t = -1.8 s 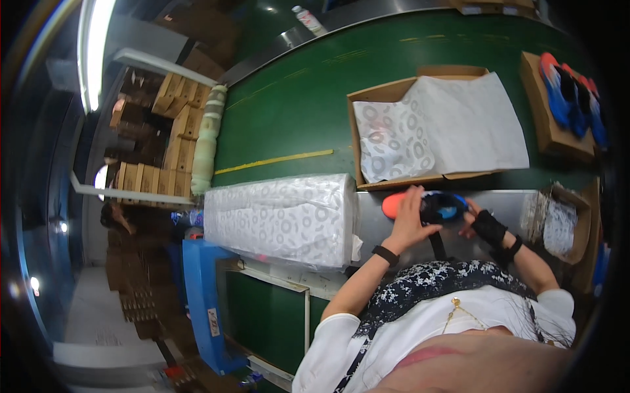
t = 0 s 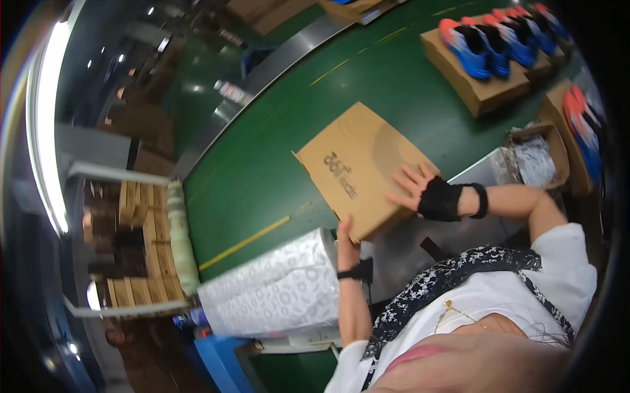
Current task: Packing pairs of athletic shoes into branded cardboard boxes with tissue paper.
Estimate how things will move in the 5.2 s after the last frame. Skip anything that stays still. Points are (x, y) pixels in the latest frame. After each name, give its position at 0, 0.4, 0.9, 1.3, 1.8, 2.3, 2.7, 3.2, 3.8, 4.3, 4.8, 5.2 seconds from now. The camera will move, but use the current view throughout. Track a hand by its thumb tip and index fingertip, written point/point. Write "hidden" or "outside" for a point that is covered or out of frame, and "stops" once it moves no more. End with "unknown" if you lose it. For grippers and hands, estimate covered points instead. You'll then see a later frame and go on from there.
brown 361° kids shoebox: (364, 169) (441, 192) (353, 238) (303, 351) (307, 382) (307, 382) hidden hidden hidden hidden hidden hidden
brown 361° kids shoebox: (472, 77) (472, 77) (472, 77) (470, 73) (464, 128) (464, 128) (443, 121) (414, 124) (410, 130) stops
blue and coral sneaker: (465, 49) (465, 49) (465, 49) (449, 55) (426, 110) (405, 179) (425, 249) stops
blue and coral sneaker: (489, 47) (489, 47) (489, 47) (475, 54) (449, 86) (416, 142) (419, 219) (411, 220) stops
white patterned tissue sheet: hidden hidden hidden hidden hidden hidden hidden hidden hidden (277, 280) (258, 271) (342, 142)
small white desiccant packet: hidden hidden hidden hidden hidden hidden hidden hidden hidden (428, 120) (371, 136) hidden
left hand: (343, 215)/(350, 203) (408, 251)/(383, 214) (371, 283)/(344, 268) (291, 329)/(293, 319) (363, 239)/(358, 235) (359, 223)/(351, 216) (401, 208)/(397, 211) (394, 189)/(386, 196) (353, 205)/(351, 202) (293, 277)/(290, 286) (233, 300)/(239, 297) (287, 200)/(297, 195)
right hand: (419, 211)/(395, 194) (398, 132)/(399, 123) (411, 125)/(409, 119) (455, 91)/(456, 107) (432, 118)/(436, 111) (441, 180)/(441, 170) (428, 183)/(421, 174) (469, 131)/(471, 106) (512, 164)/(513, 161) (442, 139)/(433, 118) (420, 187)/(405, 171) (372, 218)/(357, 189)

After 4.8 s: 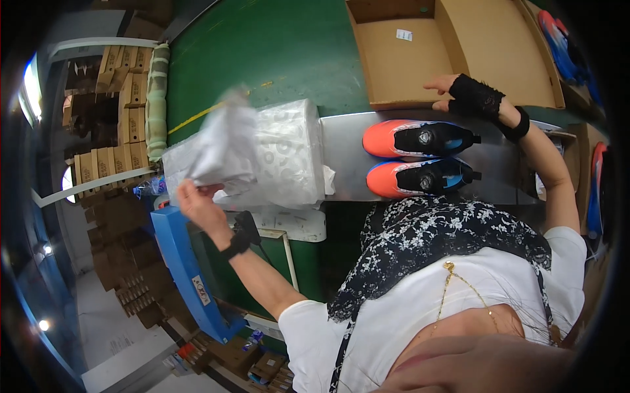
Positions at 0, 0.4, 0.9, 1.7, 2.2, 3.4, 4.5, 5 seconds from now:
brown 361° kids shoebox: (443, 54) (443, 54) (443, 54) (443, 54) (443, 54) (443, 54) (443, 54) (429, 53)
blue and coral sneaker: (418, 140) (418, 140) (418, 140) (418, 140) (418, 140) (418, 140) (420, 161) (392, 57)
white patterned tissue sheet: (224, 147) (384, 11) outside (440, 48) (435, 57) (419, 46) (431, 53) (431, 53)
white patterned tissue sheet: hidden hidden hidden (260, 117) (257, 104) stops
left hand: (190, 180)/(197, 177) (285, 52)/(301, 50) (370, 49)/(358, 26) (249, 148)/(242, 147) (313, 73)/(313, 80) (387, 85)/(384, 78) (404, 179)/(395, 139) (387, 59)/(395, 69)
right hand: (439, 112)/(427, 87) (389, 116)/(379, 76) (432, 22)/(423, 5) (542, 55)/(552, 58) (465, 161)/(465, 148) (424, 81)/(433, 78) (453, 143)/(451, 146) (459, 114)/(451, 116)

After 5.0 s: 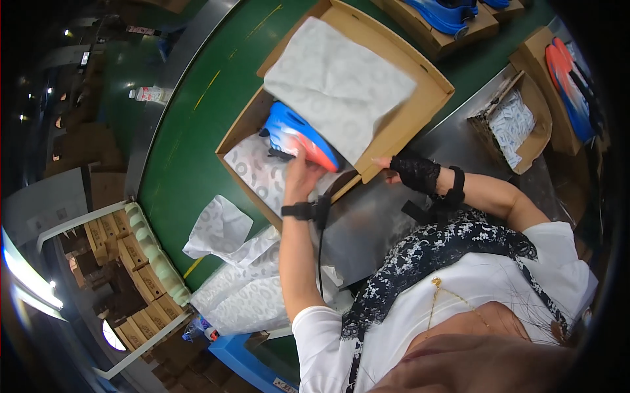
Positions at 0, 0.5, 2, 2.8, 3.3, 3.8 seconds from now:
brown 361° kids shoebox: (325, 118) (313, 130) (312, 357) hidden hidden hidden
brown 361° kids shoebox: (438, 29) (438, 29) (396, 59) (374, 123) (351, 113) (347, 122)
blue and coral sneaker: (435, 15) (435, 15) (393, 55) (340, 121) (331, 138) (302, 128)
blue and coral sneaker: hidden outside (425, 34) (365, 91) (349, 97) (328, 93)
left hand: (297, 146)/(309, 145) (274, 187)/(283, 181) (272, 294)/(269, 283) (279, 101)/(272, 92) (330, 174)/(325, 167) (289, 154)/(303, 153)
right hand: (377, 161)/(374, 160) (381, 141)/(358, 135) (385, 103)/(389, 110) (318, 60)/(313, 52) (402, 97)/(401, 69) (380, 75)/(377, 60)

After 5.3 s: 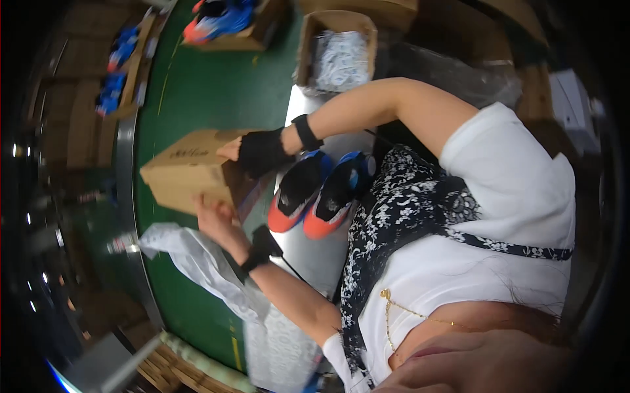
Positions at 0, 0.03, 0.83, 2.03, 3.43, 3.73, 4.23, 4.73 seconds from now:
brown 361° kids shoebox: (202, 175) (204, 174) (197, 221) stops
blue and coral sneaker: (338, 196) (338, 196) (338, 196) (338, 196) (338, 196) (338, 196) (338, 196) (340, 216)
white patterned tissue sheet: (202, 265) (202, 265) (201, 253) (204, 253) (197, 168) (174, 178) (219, 199) (220, 190)
left hand: (194, 199)/(209, 195) (198, 209)/(209, 203) (239, 259)/(241, 257) (243, 267)/(260, 225) (207, 233)/(185, 228) (198, 287)/(193, 289) (243, 299)/(228, 312) (226, 286)/(230, 281)
right hand: (244, 166)/(227, 146) (237, 164)/(221, 144) (333, 77)/(327, 76) (241, 190)/(227, 184) (179, 13)/(151, 4) outside (240, 85)/(204, 92) (372, 193)/(367, 183)

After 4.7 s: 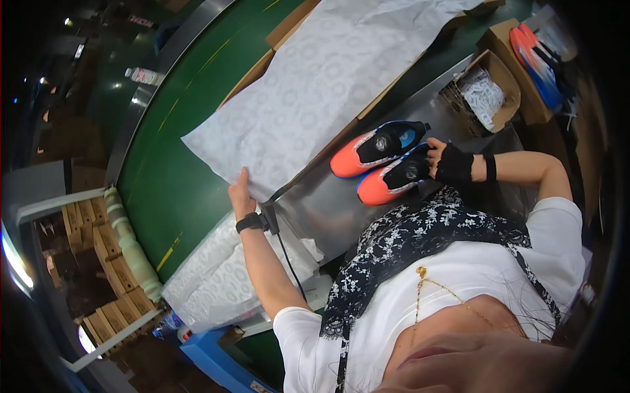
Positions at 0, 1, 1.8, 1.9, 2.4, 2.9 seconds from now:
brown 361° kids shoebox: (310, 98) (310, 98) (310, 98) (289, 91) (274, 115) (294, 107)
blue and coral sneaker: (378, 148) (369, 150) (278, 118) (287, 114) hidden hidden
white patterned tissue sheet: (315, 88) (305, 89) (304, 77) (304, 77) hidden hidden
left hand: (242, 170)/(244, 170) (301, 151)/(291, 137) (271, 120)/(285, 123) (288, 117)/(299, 125) (243, 159)/(261, 157) (254, 148)/(267, 141)
right hand: (431, 178)/(433, 168) (401, 153)/(378, 117) (346, 151)/(354, 143) (341, 126)/(346, 127) (349, 123)/(325, 115) (342, 125)/(324, 114)

